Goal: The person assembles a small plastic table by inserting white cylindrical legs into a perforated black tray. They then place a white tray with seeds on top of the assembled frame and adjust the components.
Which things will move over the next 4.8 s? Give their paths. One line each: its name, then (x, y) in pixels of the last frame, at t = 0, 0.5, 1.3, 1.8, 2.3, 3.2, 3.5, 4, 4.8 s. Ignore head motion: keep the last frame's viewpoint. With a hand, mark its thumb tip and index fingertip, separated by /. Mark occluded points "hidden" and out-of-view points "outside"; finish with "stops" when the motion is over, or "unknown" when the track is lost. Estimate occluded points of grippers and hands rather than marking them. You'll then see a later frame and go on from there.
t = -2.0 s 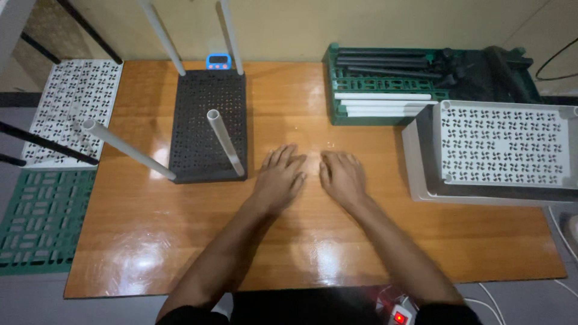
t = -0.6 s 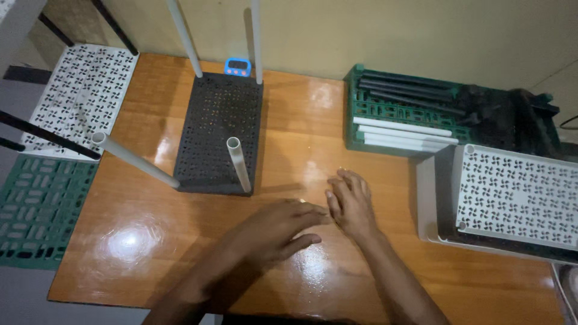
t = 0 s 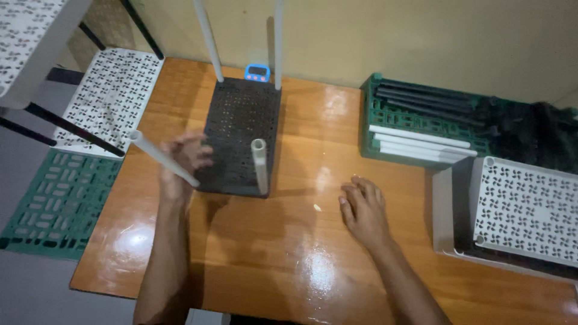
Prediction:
black perforated tray with white legs: (240, 135) (281, 151) (289, 184) (304, 191) stops
white plastic tube leg: (261, 168) (363, 158) (386, 139) (401, 149) (398, 148) (400, 144) stops
white plastic tube leg: (165, 160) (295, 201) (380, 224) (407, 229) stops
left hand: (165, 140)/(190, 131) (299, 187)/(315, 195) (357, 169)/(366, 158) (371, 172)/(380, 163) (354, 177)/(350, 166) (356, 176)/(354, 162) (354, 175)/(354, 164) stops
right hand: (343, 198)/(346, 187) (352, 194)/(356, 178) (358, 190)/(367, 175) (373, 169)/(385, 157) (367, 155)/(375, 154) (367, 147)/(378, 158) (367, 140)/(383, 146) (370, 146)/(391, 159) (367, 138)/(383, 147)

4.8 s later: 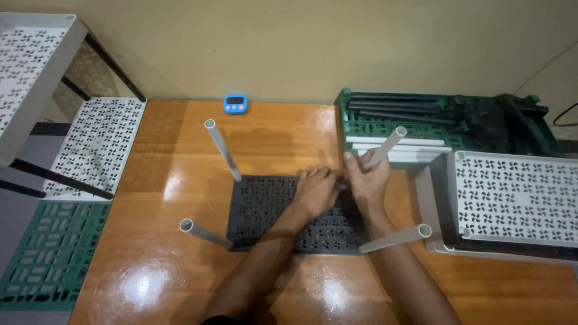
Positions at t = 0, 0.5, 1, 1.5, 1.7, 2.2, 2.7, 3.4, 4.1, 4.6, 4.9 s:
white plastic tube leg: (377, 157) (377, 152) (377, 153) (376, 157) (379, 148) (375, 155) (392, 187) (405, 169) (400, 158) (395, 180) (392, 141)
right hand: (348, 153)/(365, 159) (352, 153)/(371, 161) (349, 158)/(371, 165) (352, 159)/(368, 169) (356, 166)/(378, 164) (352, 161)/(371, 169) (359, 180)/(358, 183) (374, 167)/(384, 176) (369, 158)/(381, 170) (359, 175)/(369, 185) (364, 145)/(381, 152)

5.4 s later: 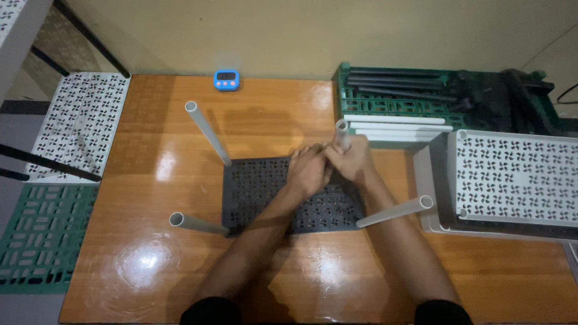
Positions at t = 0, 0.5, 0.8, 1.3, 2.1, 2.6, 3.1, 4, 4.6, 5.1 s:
white plastic tube leg: (344, 141) (350, 136) (375, 128) stops
right hand: (326, 146)/(342, 156) (333, 145)/(346, 153) (348, 132)/(364, 142) stops

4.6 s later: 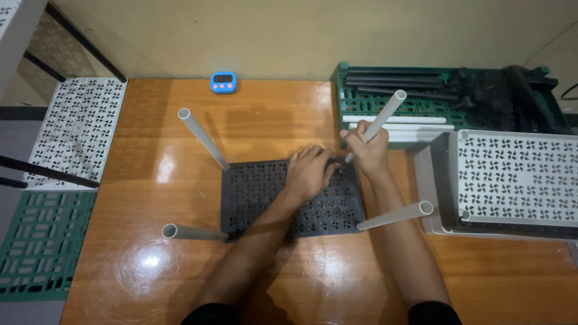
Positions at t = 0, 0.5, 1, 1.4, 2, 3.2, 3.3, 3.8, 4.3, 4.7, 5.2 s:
white plastic tube leg: (375, 127) (375, 127) (375, 127) (374, 128) (374, 127) (375, 122) (375, 119) (386, 126) (364, 108) (401, 11) (389, 94)
right hand: (346, 132)/(365, 144) (346, 132)/(364, 143) (345, 133)/(364, 143) (345, 132)/(364, 144) (345, 132)/(364, 143) (346, 127)/(365, 138) (347, 128)/(365, 137) (354, 128)/(368, 142) (340, 109)/(353, 124) (398, 21)/(400, 18) (382, 101)/(384, 85)

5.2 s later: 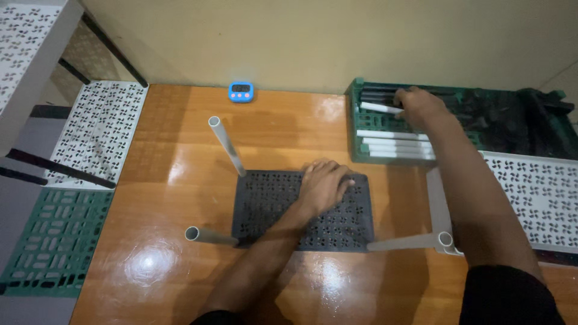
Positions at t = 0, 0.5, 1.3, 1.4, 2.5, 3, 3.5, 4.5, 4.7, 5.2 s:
black perforated tray with white legs: (303, 210) (302, 210) (298, 194) (297, 195) (299, 196) (299, 196) (295, 196) (299, 195) (297, 197) (293, 197)
white plastic tube leg: (404, 112) (404, 124) (414, 136) stops
white plastic tube leg: (409, 242) (409, 242) (409, 242) (409, 242) (388, 233) (393, 252) (392, 239) (402, 269) (394, 275) (380, 236)
left hand: (351, 184)/(349, 173) (351, 183)/(347, 172) (345, 188)/(342, 168) (344, 198)/(340, 174) (338, 215)/(334, 193) (338, 215)/(334, 193) (336, 214)/(331, 193) (337, 213)/(334, 193) (340, 224)/(343, 195) (351, 224)/(345, 195)
right hand: (397, 118)/(399, 103) (394, 131)/(393, 110) (442, 199)/(390, 204) (425, 208)/(389, 213) (345, 235)/(363, 240) (365, 216)/(386, 236) (369, 210)/(395, 226) (376, 246)/(405, 231) (359, 254)/(428, 245) (357, 218)/(367, 202)

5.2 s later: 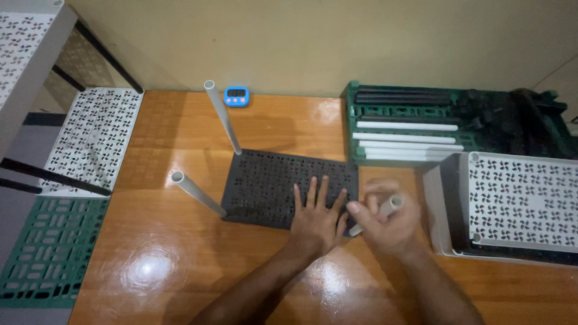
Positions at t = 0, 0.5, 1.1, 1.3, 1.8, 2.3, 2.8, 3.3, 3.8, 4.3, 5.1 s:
white plastic tube leg: (375, 217) (365, 220) (393, 269) (397, 232) (375, 219) (373, 220) (375, 209) (375, 218) (373, 205) (373, 205) (364, 204)
right hand: (354, 209)/(363, 194) (356, 217)/(350, 219) (395, 264)/(394, 269) (397, 214)/(396, 217) (346, 219)/(355, 192) (346, 214)/(351, 215) (359, 210)/(361, 199) (344, 214)/(356, 219) (350, 215)/(361, 204) (343, 215)/(364, 220) (334, 208)/(352, 222)

